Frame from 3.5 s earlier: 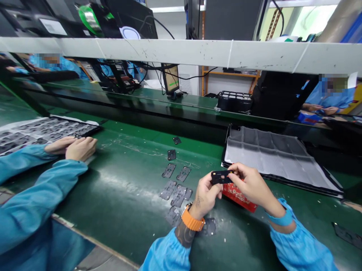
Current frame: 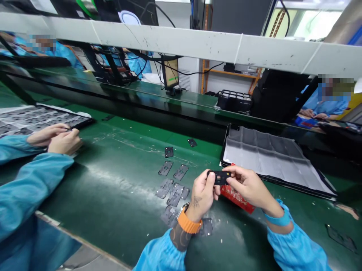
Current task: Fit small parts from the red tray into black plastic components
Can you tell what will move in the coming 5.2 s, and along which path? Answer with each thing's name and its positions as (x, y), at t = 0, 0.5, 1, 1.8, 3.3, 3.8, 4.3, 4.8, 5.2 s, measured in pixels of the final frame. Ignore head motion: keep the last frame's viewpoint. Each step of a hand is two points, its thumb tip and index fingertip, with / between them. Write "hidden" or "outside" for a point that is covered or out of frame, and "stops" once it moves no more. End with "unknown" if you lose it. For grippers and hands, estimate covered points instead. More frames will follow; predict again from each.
black plastic plate with cutouts: (219, 178) (221, 181) (219, 176) (218, 181) (221, 165) (228, 163) (215, 173) (215, 175) (217, 176)
left hand: (214, 170)/(217, 181) (214, 170)/(214, 184) (213, 169)/(217, 171) (210, 173)/(214, 179) (206, 167)/(204, 173) (225, 183)/(229, 182) (216, 174)/(216, 183) (216, 175)/(214, 185) (219, 178)/(217, 187)
right hand: (228, 177)/(221, 173) (225, 173)/(225, 182) (223, 175)/(225, 180) (221, 175)/(219, 178) (227, 167)/(224, 165) (232, 165)/(229, 163) (226, 179)/(218, 181) (225, 180)/(224, 188) (229, 185)/(231, 190)

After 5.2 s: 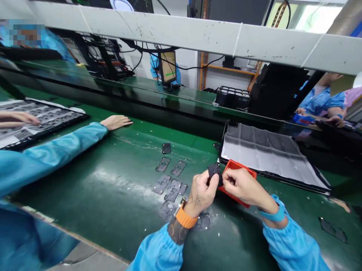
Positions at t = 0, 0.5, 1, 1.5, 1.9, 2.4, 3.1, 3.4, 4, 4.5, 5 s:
black plastic plate with cutouts: (214, 173) (214, 173) (221, 180) (222, 181) (222, 182) (223, 182) (222, 181) stops
left hand: (216, 175)/(214, 184) (215, 174)/(212, 184) (223, 180)/(224, 185) (223, 182)/(225, 187) (223, 182)/(226, 187) (223, 182)/(225, 188) (223, 182)/(226, 186) (223, 182)/(225, 186) (223, 182)/(224, 186) (223, 182)/(224, 186) (223, 179)/(226, 184)
right hand: (226, 182)/(228, 187) (225, 179)/(226, 186) (225, 174)/(221, 174) (227, 173)/(225, 177) (228, 175)/(226, 178) (227, 174)/(226, 177) (227, 174)/(225, 177) stops

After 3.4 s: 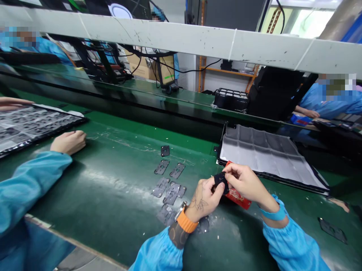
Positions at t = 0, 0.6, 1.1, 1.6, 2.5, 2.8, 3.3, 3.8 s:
black plastic plate with cutouts: (221, 182) (221, 182) (221, 182) (220, 180) (222, 182) (223, 184) (215, 176) (215, 177)
left hand: (222, 184)/(224, 188) (222, 184)/(223, 187) (222, 184)/(223, 188) (222, 181)/(225, 186) (221, 186)/(220, 194) (222, 188)/(219, 196) (218, 177)/(219, 182) (217, 177)/(215, 186)
right hand: (225, 176)/(223, 179) (226, 177)/(223, 178) (225, 176)/(223, 179) (225, 174)/(222, 177) (228, 178)/(227, 183) (231, 180)/(234, 184) (227, 181)/(225, 186) (227, 184)/(230, 188)

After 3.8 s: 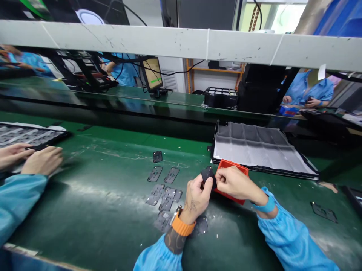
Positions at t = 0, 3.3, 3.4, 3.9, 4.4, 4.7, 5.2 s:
black plastic plate with cutouts: (210, 149) (210, 149) (210, 149) (209, 145) (207, 139) (233, 182) (234, 166)

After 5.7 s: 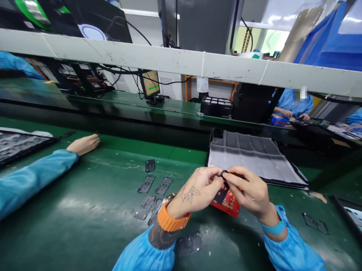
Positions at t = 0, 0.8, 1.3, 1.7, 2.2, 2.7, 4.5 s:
black plastic plate with cutouts: (222, 187) (224, 190) (219, 179) (215, 173) (225, 174) (225, 176) (229, 177)
left hand: (224, 177)/(223, 187) (226, 179)/(225, 188) (219, 172)/(220, 179) (215, 170)/(219, 172) (224, 173)/(225, 176) (222, 170)/(227, 174) (222, 177)/(230, 177)
right hand: (231, 179)/(221, 177) (232, 181)/(223, 178) (235, 177)/(228, 178) stops

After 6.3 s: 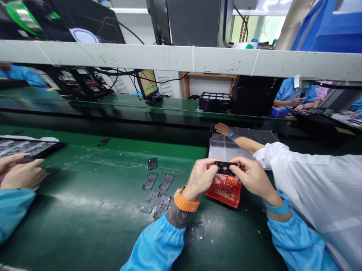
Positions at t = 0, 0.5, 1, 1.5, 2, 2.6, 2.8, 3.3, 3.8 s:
black plastic plate with cutouts: (225, 168) (226, 166) (234, 169) (220, 160) (220, 163) stops
left hand: (220, 167)/(225, 166) (225, 168)/(226, 161) (221, 172)/(230, 171) (216, 161)/(220, 158) (214, 163)/(219, 163) (215, 158)/(218, 167) (217, 163)/(221, 159) (216, 161)/(220, 162) (215, 159)/(220, 160)
right hand: (231, 166)/(228, 168) (232, 164)/(228, 164) (234, 172)/(225, 169) (225, 163)/(225, 163) (226, 159)/(226, 166) (226, 162)/(224, 160) stops

